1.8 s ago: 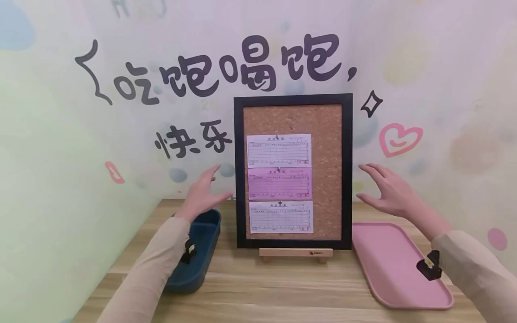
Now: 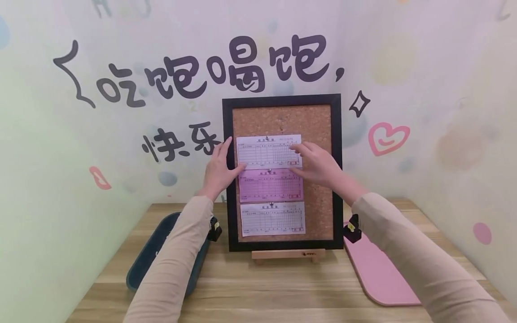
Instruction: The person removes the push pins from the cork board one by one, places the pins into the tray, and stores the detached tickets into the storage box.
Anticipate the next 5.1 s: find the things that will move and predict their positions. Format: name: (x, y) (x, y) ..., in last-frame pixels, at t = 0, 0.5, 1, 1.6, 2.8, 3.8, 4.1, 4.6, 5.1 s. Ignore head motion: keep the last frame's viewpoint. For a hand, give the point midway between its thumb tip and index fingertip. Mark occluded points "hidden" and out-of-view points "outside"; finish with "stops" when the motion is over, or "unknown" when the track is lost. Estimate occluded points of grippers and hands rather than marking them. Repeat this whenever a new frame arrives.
right hand: (289, 160) (279, 151) (275, 145) (271, 140) stops

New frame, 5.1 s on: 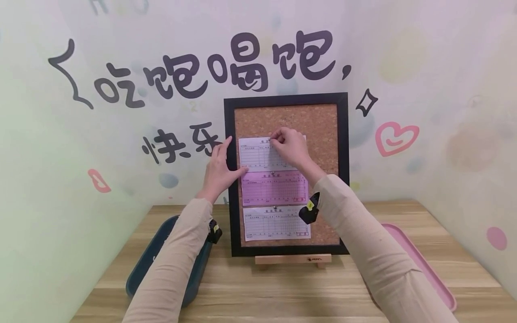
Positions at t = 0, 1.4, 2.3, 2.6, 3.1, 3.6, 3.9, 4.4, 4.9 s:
small metal push pin: (271, 138) (272, 138) (272, 138) (272, 138) (272, 138) (272, 138) (272, 139) (277, 148) (283, 159)
right hand: (271, 140) (271, 139) (271, 138) (271, 139) (270, 139) (271, 140) (272, 141) (277, 151) (283, 161)

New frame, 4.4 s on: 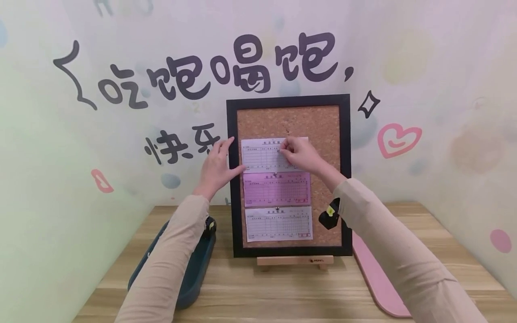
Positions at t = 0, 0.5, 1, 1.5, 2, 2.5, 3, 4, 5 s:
white paper ticket: (275, 155) (275, 155) (275, 155) (276, 155) (277, 156) (276, 155) (274, 155) (260, 139) (233, 156)
small metal push pin: (279, 149) (285, 160) (287, 162) (286, 162) (287, 163) (287, 163) (290, 163) (305, 169) (338, 191)
left hand: (239, 152) (242, 147) (249, 142) (250, 148) (250, 148) (245, 143) (243, 144) (224, 140) (197, 157)
right hand: (279, 152) (285, 162) (287, 165) (288, 165) (288, 165) (288, 165) (290, 165) (304, 171) (336, 195)

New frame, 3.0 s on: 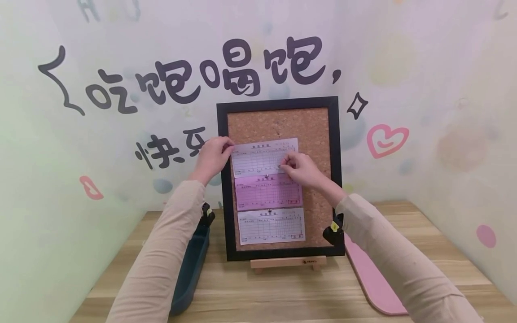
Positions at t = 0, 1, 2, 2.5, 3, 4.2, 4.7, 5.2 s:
white paper ticket: (265, 157) (251, 142) (224, 160) (210, 178) (190, 196) (177, 248) (180, 251) (182, 264)
small metal push pin: (280, 165) (295, 171) (329, 191) (341, 211) (357, 222) (372, 258) (377, 272) (377, 273)
left hand: (234, 147) (214, 143) (187, 161) (171, 181) (153, 203) (148, 258) (153, 259) (160, 271)
right hand: (281, 167) (294, 172) (327, 195) (341, 214) (357, 225) (373, 259) (376, 273) (376, 274)

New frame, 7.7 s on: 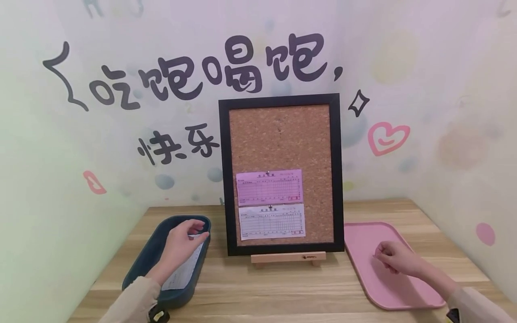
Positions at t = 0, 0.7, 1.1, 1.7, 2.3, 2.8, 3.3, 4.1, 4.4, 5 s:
left hand: (205, 229) (210, 231) (222, 210) (231, 180) (235, 174) (239, 176) (240, 178) (241, 180) stops
right hand: (374, 256) (375, 260) (362, 237) (337, 208) (305, 192) (287, 183) (279, 181) (276, 179) (273, 178) (270, 175)

